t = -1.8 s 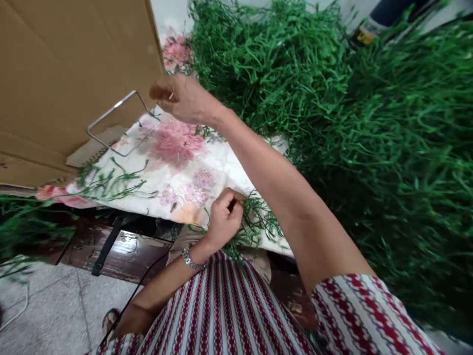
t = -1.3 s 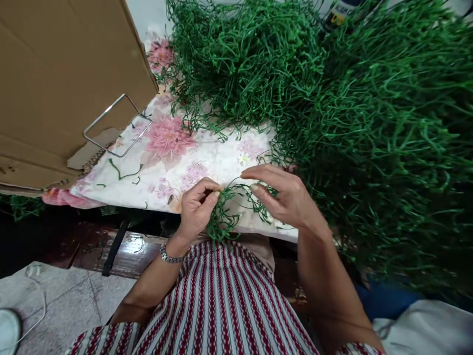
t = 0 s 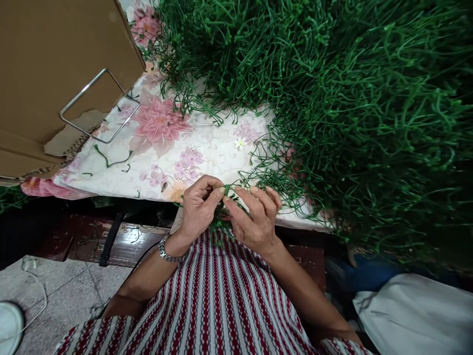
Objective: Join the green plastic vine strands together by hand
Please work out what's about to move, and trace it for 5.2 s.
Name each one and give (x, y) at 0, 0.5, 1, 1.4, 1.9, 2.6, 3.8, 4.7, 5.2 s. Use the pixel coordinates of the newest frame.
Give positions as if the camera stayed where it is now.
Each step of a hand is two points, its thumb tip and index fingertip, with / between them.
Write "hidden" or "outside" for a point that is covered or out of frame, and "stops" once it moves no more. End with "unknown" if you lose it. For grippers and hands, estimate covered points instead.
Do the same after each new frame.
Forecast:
small bunch of green plastic vine strands: (222, 210) (227, 198) (224, 221) (216, 242) (220, 215) (229, 204) (225, 228) (197, 211) (202, 186)
left hand: (224, 187)/(222, 189) (222, 194)/(228, 195) (223, 206)/(228, 211) (224, 230)/(218, 246) (228, 194)/(233, 197) (221, 193)/(221, 189) (223, 211)/(219, 220) (194, 183)/(196, 189) (205, 156)/(206, 157)
right hand: (234, 209)/(226, 201) (263, 207)/(257, 196) (234, 207)/(235, 210) (233, 237)/(238, 241) (243, 202)/(235, 201) (252, 198)/(250, 198) (231, 214)/(232, 215) (269, 183)/(274, 161) (270, 181)/(266, 168)

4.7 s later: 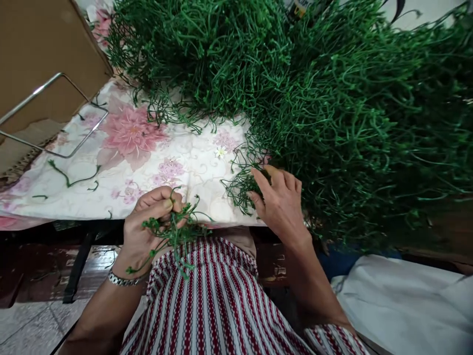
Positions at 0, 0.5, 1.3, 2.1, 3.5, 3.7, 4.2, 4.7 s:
small bunch of green plastic vine strands: (176, 233) (181, 203) (192, 218) (195, 213) (204, 218) (205, 220) (201, 245) (184, 246)
left hand: (172, 201)/(175, 208) (182, 171)/(184, 172) (198, 199)/(193, 200) (198, 185)/(194, 186) (206, 213)/(205, 212) (204, 215)/(201, 218) (203, 240)/(192, 255) (186, 232)/(178, 247)
right hand: (249, 191)/(251, 170) (249, 189)/(245, 177) (202, 207)/(202, 211) (253, 209)/(249, 211) (213, 211)/(208, 209) (215, 215)/(209, 214) (224, 234)/(226, 247) unknown

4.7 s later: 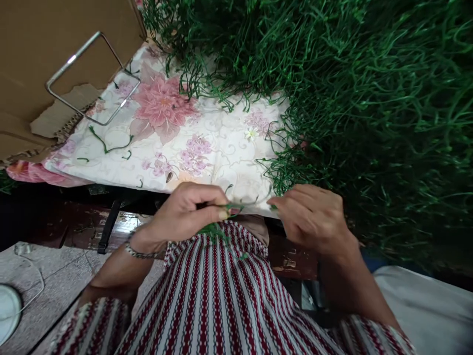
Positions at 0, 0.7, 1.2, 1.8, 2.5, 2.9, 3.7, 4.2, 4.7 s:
small bunch of green plastic vine strands: (220, 227) (220, 202) (218, 204) (223, 209) (214, 228) (210, 231) (211, 218) (213, 221) (210, 201)
left hand: (223, 213)/(212, 226) (229, 189)/(224, 191) (227, 194)/(221, 195) (221, 203)/(219, 215) (227, 216)/(211, 224) (226, 219)/(211, 226) (227, 175)/(225, 181) (217, 171)/(214, 181) (197, 138)/(189, 151)

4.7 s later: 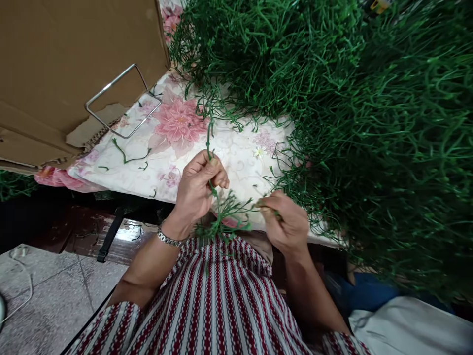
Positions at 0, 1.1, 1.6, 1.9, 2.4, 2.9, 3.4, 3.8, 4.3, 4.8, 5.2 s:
small bunch of green plastic vine strands: (223, 212) (218, 190) (209, 176) (225, 194) (233, 191) (250, 202) (233, 228) (224, 256) (219, 258) (239, 215) (237, 212)
left hand: (216, 154)/(207, 165) (214, 150)/(212, 159) (189, 185)/(202, 180) (209, 179)/(223, 164) (217, 182)/(216, 180) (241, 199)/(254, 187) (237, 205)/(236, 213) (246, 221)/(232, 235) (252, 223)/(242, 236) (237, 195)/(242, 190) (232, 204)/(235, 207)
right hand: (264, 210)/(258, 211) (228, 193)/(234, 199) (219, 171)/(227, 178) (219, 177)/(224, 181) (259, 195)/(267, 178) (254, 199)/(249, 196) (247, 207)/(242, 204) (243, 226)/(252, 234) (274, 229)/(260, 235) (237, 206)/(238, 203) (235, 207)/(241, 206)

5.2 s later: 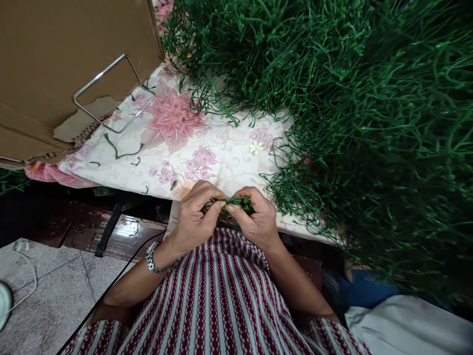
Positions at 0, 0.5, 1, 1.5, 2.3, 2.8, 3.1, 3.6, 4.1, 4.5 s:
small bunch of green plastic vine strands: (229, 209) (224, 210) (225, 211) (223, 217) (217, 223) (213, 236) (215, 237) (216, 210) (223, 213) (221, 216)
left hand: (224, 201)/(227, 204) (225, 200)/(223, 204) (224, 198)/(222, 201) (222, 204)/(222, 204) (221, 214)/(221, 217) (230, 215)/(220, 225) (222, 209)/(216, 218) (219, 180)/(216, 189) (230, 192)/(233, 196) (228, 194)/(228, 200)
right hand: (228, 204)/(234, 202) (221, 209)/(224, 205) (227, 204)/(228, 200) (227, 210)/(229, 203) (223, 223)/(231, 220) (230, 218)/(234, 230) (241, 210)/(242, 223) (282, 193)/(298, 169) (228, 207)/(222, 195) (226, 206)/(234, 216)

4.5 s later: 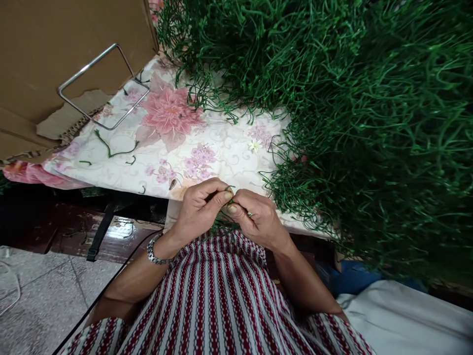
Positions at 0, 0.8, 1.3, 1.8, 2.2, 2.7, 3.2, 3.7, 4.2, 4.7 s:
small bunch of green plastic vine strands: (225, 215) (212, 253) (222, 216) (220, 217) (217, 237) (209, 212) (218, 210) (225, 206) (222, 212) (218, 220)
left hand: (232, 193)/(231, 200) (228, 216)/(222, 234) (225, 203)/(232, 201) (225, 200)/(226, 196) (222, 194)/(217, 202) (224, 180)/(212, 191) (230, 183)/(226, 186) (220, 200)/(222, 197) (216, 203)/(214, 205) (220, 205)/(219, 216)
right hand: (229, 205)/(238, 215) (236, 223)/(235, 233) (233, 208)/(231, 217) (222, 204)/(223, 202) (232, 208)/(236, 220) (283, 192)/(288, 188) (243, 203)/(241, 192) (225, 201)/(224, 198) (221, 208)/(223, 203) (235, 209)/(226, 207)

